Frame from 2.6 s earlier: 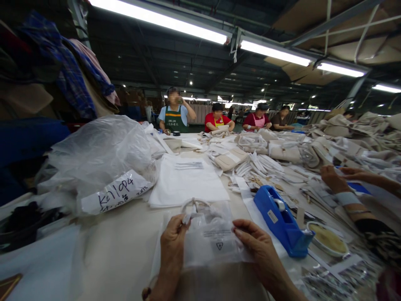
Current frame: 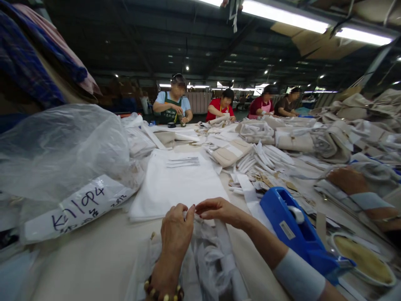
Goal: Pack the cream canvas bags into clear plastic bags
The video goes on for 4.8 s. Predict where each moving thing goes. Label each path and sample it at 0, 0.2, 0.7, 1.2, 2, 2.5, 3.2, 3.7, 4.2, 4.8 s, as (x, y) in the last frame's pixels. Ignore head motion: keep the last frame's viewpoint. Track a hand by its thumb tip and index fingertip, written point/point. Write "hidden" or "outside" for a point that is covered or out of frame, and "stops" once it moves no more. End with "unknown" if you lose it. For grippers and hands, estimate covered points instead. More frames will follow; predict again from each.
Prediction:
cream canvas bag with plastic-wrapped straps: (204, 263) (203, 265) (203, 267) (201, 268) (201, 258) (207, 239) (208, 247) (208, 249) (200, 270) (202, 246)
right hand: (202, 218)/(195, 211) (202, 225)/(194, 219) (206, 221)/(198, 218) (204, 224)/(195, 219) (205, 230)/(192, 227) (200, 226)/(196, 226) (204, 225)/(212, 232) (240, 230)/(234, 227) (365, 247)/(357, 241) (204, 211)/(200, 208)

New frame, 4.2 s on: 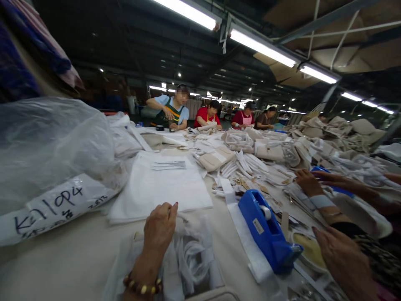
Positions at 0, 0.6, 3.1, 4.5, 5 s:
cream canvas bag with plastic-wrapped straps: (182, 263) (183, 240) (164, 263) stops
clear plastic bag with printed text: (164, 182) (164, 182) (157, 183) (161, 184) (126, 186)
right hand: (312, 235)/(309, 231) (189, 212)/(185, 209) (183, 200)/(184, 205) (205, 198)/(201, 200) unknown

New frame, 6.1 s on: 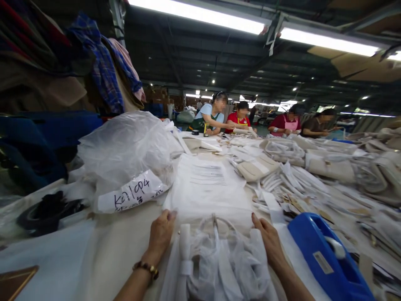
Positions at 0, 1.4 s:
clear plastic bag with printed text: (210, 191) (214, 212)
left hand: (173, 212)/(172, 220) (170, 236)/(174, 250)
right hand: (251, 214)/(254, 229) (269, 246)/(265, 256)

